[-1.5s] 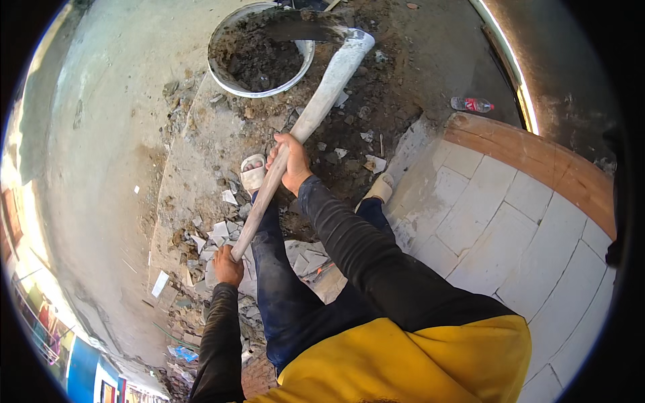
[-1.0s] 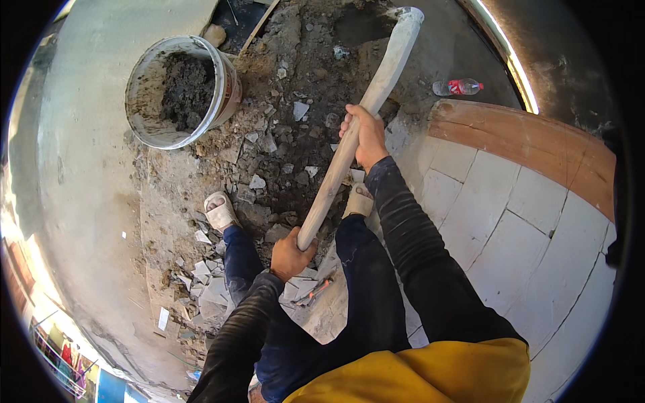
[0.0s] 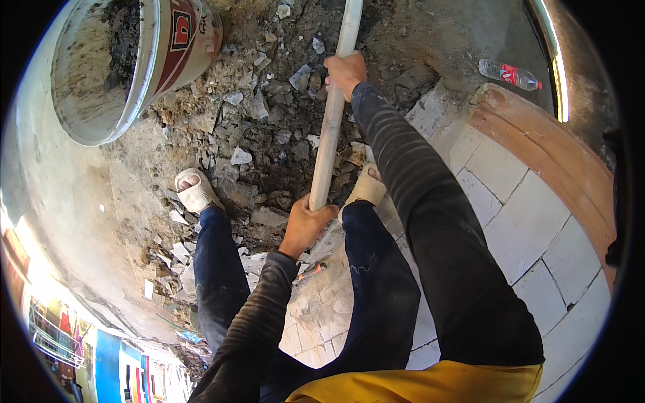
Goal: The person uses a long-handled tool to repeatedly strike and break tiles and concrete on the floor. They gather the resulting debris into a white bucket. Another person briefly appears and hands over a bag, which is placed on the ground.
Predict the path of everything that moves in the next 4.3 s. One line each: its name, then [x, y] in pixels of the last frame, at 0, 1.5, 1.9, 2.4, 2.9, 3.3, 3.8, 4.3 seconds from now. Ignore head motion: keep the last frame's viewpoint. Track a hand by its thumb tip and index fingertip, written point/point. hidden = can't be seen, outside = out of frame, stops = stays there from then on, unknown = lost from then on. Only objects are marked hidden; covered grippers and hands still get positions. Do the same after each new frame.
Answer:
long wooden-handled hoe: [346, 50] [387, 44] [308, 181] [329, 220] hidden [85, 277] [183, 190] [543, 270]
left hand: [336, 206]/[328, 208] [355, 212]/[344, 208] [319, 330]/[311, 333] outside/[376, 386] unknown
right hand: [327, 61]/[339, 62] [358, 52]/[363, 57] [294, 197]/[301, 195] [318, 191]/[322, 191] unknown

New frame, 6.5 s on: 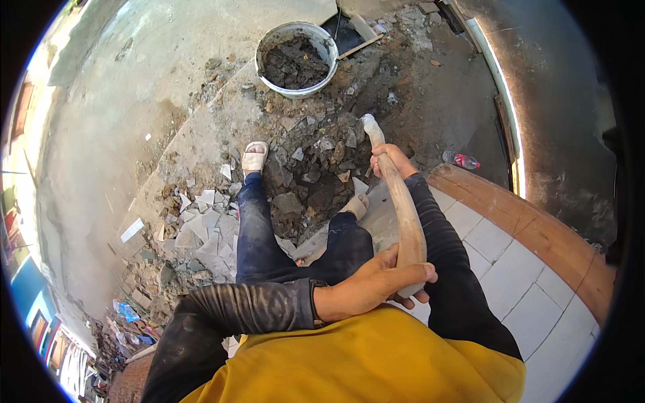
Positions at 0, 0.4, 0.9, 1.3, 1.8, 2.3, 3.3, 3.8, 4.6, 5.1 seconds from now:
long wooden-handled hoe: [383, 153] [350, 101] [310, 119] [303, 121] [315, 129] [417, 198] [365, 193] [388, 239] [313, 274] [347, 278]
left hand: [430, 269]/[426, 263] [248, 309]/[256, 278] [217, 215]/[216, 207] [209, 218]/[208, 210] [208, 225]/[203, 214] [419, 134]/[429, 94] [176, 226]/[177, 219] [121, 149]/[122, 144] [110, 175]/[110, 157] [140, 200]/[142, 183]
right hand: [372, 151]/[373, 154] [327, 108]/[333, 110] [263, 128]/[266, 130] [255, 135]/[256, 137] [271, 140]/[264, 148] [426, 184]/[424, 190] [369, 191]/[361, 190] [380, 243]/[380, 241] [305, 279]/[314, 271] [338, 303]/[353, 290]

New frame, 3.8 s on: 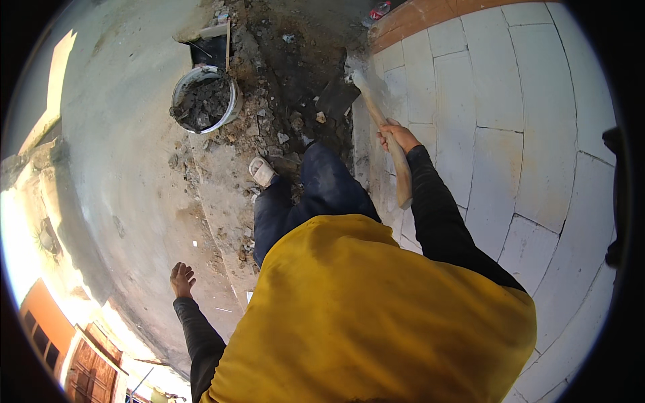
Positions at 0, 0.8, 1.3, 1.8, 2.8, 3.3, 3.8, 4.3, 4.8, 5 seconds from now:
long wooden-handled hoe: [381, 119] [374, 194] [394, 170] [376, 151] stops
left hand: [183, 263]/[182, 262] [189, 277]/[180, 271] [218, 268]/[210, 260] [177, 263]/[176, 255] [93, 190]/[95, 190] [73, 123]/[75, 121] [78, 52]/[82, 44] [79, 46]/[88, 40] [78, 34]/[89, 30] [87, 26]/[96, 23]
right hand: [379, 127]/[379, 125] [377, 203]/[378, 193] [411, 194]/[413, 175] [419, 172]/[438, 154] [195, 63]/[210, 53] outside [55, 59]/[62, 51] unknown

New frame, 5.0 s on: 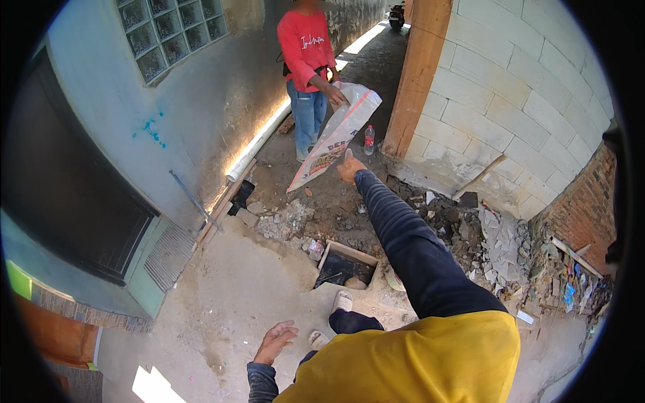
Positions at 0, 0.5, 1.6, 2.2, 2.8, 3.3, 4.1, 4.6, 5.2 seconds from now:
left hand: [293, 332]/[293, 324] [296, 336]/[293, 330] [271, 248]/[268, 250] [285, 272]/[283, 273] [298, 264]/[298, 267] [258, 325]/[257, 325] [251, 239]/[251, 243] [271, 269]/[261, 269] [296, 258]/[287, 262]
right hand: [336, 167]/[349, 150] [355, 244]/[360, 254] [544, 251]/[543, 253] [516, 242]/[522, 240] [425, 128]/[425, 113] [255, 114]/[262, 116] [352, 284]/[358, 276] [584, 220]/[596, 233] [401, 311]/[401, 307]

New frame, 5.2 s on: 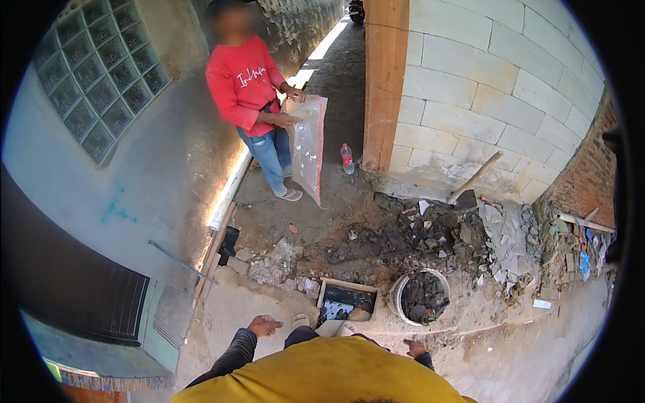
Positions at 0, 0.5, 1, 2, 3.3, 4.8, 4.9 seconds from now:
left hand: [283, 324]/[275, 328] [291, 336]/[285, 345] [281, 313]/[280, 317] [247, 308]/[249, 309] [234, 319]/[237, 322] [240, 324]/[243, 326] [240, 325]/[243, 327]
right hand: [405, 347]/[404, 341] [420, 321]/[415, 322] [376, 354]/[373, 358] [323, 352]/[328, 357] [333, 356]/[340, 358] [343, 369]/[346, 363] [346, 374]/[350, 366]

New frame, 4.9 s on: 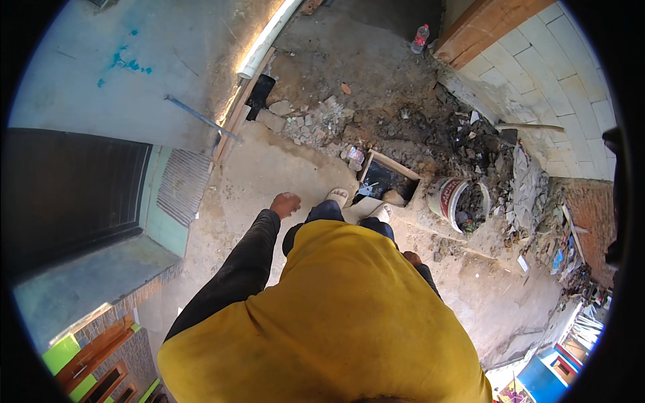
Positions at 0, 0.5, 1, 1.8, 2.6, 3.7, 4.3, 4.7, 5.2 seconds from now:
left hand: [300, 199]/[300, 201] [305, 197]/[305, 198] [297, 194]/[297, 195] [300, 181]/[298, 180] [318, 193]/[307, 200] [441, 89]/[426, 82] [535, 109]/[540, 115] [544, 123]/[546, 127] [539, 95]/[539, 95]
right hand: [394, 262]/[395, 253] [398, 265]/[397, 250] [413, 249]/[403, 263] [397, 266]/[394, 265] [397, 264]/[393, 263] [470, 180]/[464, 186] [493, 169]/[484, 179] [506, 178]/[497, 180] [516, 137]/[503, 138]

